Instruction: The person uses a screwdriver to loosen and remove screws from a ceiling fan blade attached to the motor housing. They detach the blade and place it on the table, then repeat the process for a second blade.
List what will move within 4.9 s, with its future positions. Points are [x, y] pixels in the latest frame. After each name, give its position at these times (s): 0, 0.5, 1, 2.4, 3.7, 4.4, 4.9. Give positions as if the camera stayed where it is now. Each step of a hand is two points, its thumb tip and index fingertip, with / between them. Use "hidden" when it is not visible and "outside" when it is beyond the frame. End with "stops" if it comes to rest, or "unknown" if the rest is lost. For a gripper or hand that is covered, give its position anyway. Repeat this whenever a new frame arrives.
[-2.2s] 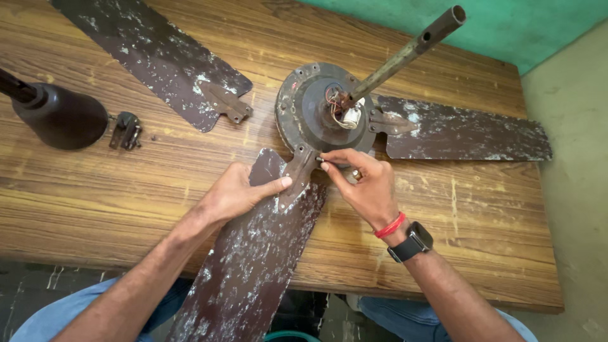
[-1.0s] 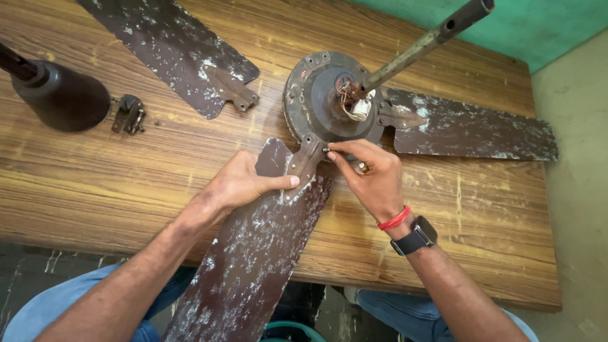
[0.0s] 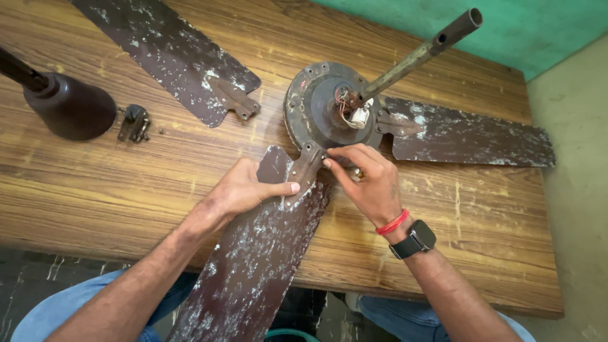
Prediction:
yellow screwdriver: [359, 174] [359, 173] [377, 158] [365, 146] [352, 151] stops
right hand: [329, 163]/[331, 151] [330, 163]/[331, 152] [356, 153]/[354, 133] [362, 149]/[375, 121] [351, 158]/[356, 132] [358, 160]/[370, 141] [359, 156]/[369, 140]

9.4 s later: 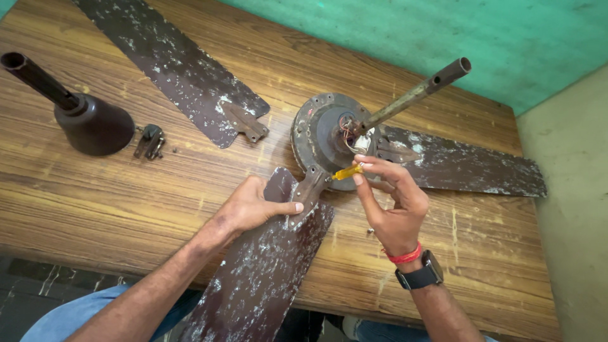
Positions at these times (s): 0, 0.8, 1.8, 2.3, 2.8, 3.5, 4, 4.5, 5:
left hand: [298, 208]/[295, 205] [297, 209]/[295, 207] [298, 209]/[296, 207] [298, 209]/[295, 207] [298, 208]/[295, 206] [298, 209]/[294, 206] [296, 210]/[295, 207] [296, 210]/[294, 206] [302, 209]/[280, 165]

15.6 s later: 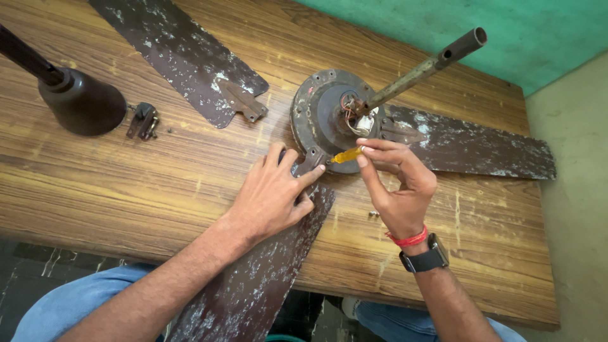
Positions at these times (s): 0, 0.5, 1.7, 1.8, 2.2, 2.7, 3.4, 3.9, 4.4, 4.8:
right hand: [361, 158]/[366, 152] [360, 159]/[367, 150] [351, 161]/[359, 133] [350, 161]/[353, 137] [352, 157]/[358, 140] [351, 160]/[360, 123] [352, 157]/[359, 139] [360, 155]/[368, 127] [357, 156]/[361, 128] [351, 157]/[356, 135]

